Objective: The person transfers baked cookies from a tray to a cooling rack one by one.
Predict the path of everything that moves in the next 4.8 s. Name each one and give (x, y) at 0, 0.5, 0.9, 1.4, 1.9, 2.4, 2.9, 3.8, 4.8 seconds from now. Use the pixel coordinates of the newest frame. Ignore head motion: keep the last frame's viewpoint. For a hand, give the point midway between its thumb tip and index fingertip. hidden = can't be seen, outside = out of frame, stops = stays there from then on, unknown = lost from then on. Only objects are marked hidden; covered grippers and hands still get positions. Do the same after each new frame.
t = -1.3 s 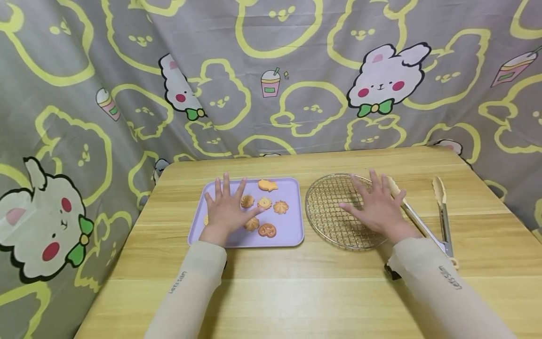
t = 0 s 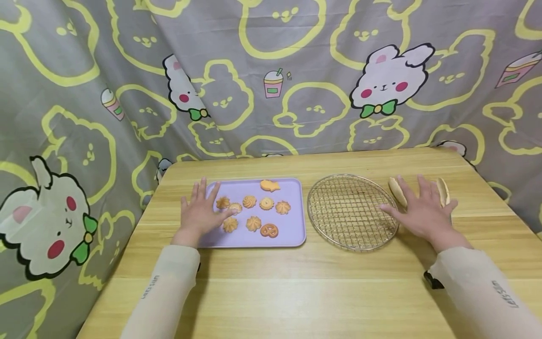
metal tongs with cream tips: (401, 195) (401, 195) (401, 195) (401, 195) (401, 195) (401, 195) (420, 221) (420, 220) (421, 207)
left hand: (225, 196) (213, 196) (207, 198) (203, 200) (198, 201) (198, 206) (200, 209) stops
right hand: (394, 190) (415, 193) (430, 196) (441, 203) (447, 208) (444, 214) (438, 220) (436, 225) (442, 209)

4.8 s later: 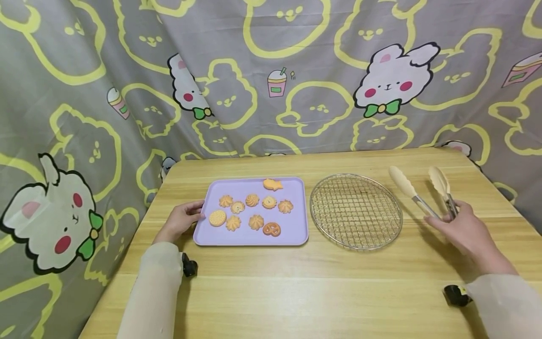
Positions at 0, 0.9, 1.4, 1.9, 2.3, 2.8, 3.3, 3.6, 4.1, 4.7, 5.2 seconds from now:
metal tongs with cream tips: (424, 207) (398, 207) (379, 210) (362, 217) (350, 221) (337, 228) (327, 231) (321, 228) (317, 222) (314, 219) (314, 217)
right hand: (446, 210) (413, 206) (394, 205) (374, 212) (361, 217) (348, 218) (338, 221) (331, 219) (325, 216) (322, 214) (321, 213)

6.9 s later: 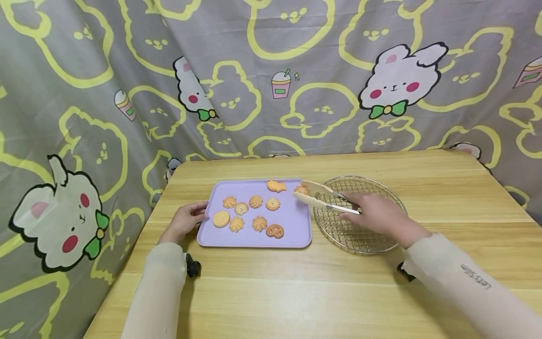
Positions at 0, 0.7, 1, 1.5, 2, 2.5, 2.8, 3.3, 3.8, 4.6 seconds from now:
metal tongs with cream tips: (332, 206) (355, 200) (365, 199) (375, 198) (379, 199) (380, 200) (379, 202) (375, 203) (369, 200) (348, 206)
golden flower-shaped cookie: (302, 190) (326, 182) (337, 181) (347, 180) (352, 180) stops
right hand: (342, 205) (366, 198) (376, 196) (385, 195) (390, 196) (389, 197) (389, 198) (391, 199) (385, 193) (361, 197)

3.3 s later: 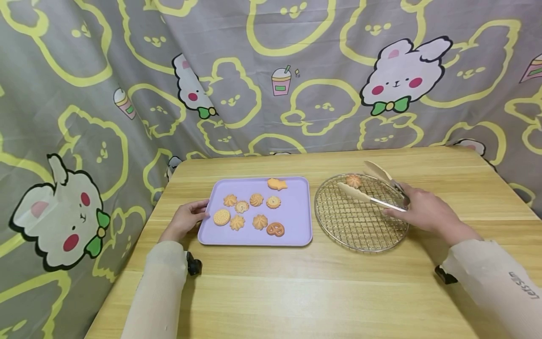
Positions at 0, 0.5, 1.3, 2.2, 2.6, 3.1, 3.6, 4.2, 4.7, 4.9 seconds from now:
metal tongs with cream tips: (377, 202) (371, 198) (349, 205) (329, 216) (321, 222) (312, 230) (309, 237) stops
right hand: (393, 197) (387, 191) (362, 195) (343, 209) (334, 212) (324, 220) (318, 229) (316, 232) stops

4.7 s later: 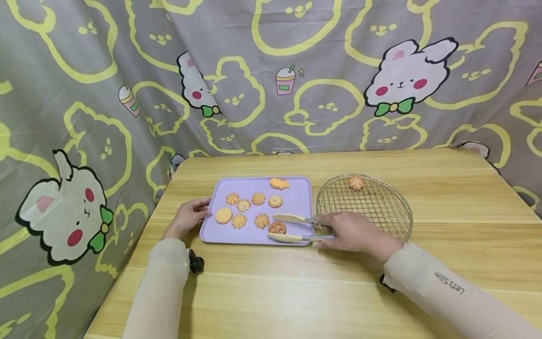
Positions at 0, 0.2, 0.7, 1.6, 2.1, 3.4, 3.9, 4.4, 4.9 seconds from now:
metal tongs with cream tips: (309, 237) (309, 237) (309, 236) (320, 226) (335, 215) (380, 201) (396, 201) (406, 206) (405, 209)
brown pretzel-shaped cookie: (277, 228) (277, 228) (277, 228) (286, 216) (301, 201) (349, 181) (365, 181) (373, 185) (375, 188)
right hand: (316, 234) (316, 235) (316, 234) (328, 224) (345, 214) (393, 198) (407, 201) (419, 206) (419, 208)

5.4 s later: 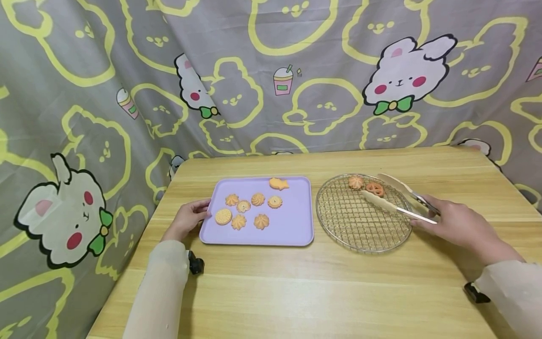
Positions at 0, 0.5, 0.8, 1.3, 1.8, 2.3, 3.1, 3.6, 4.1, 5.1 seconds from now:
metal tongs with cream tips: (403, 211) (401, 210) (399, 209) (387, 203) (368, 203) (351, 204) (317, 210) (301, 221) (293, 229) (288, 234)
right hand: (418, 209) (419, 209) (419, 204) (404, 198) (384, 198) (364, 199) (330, 204) (314, 211) (306, 218) (297, 228)

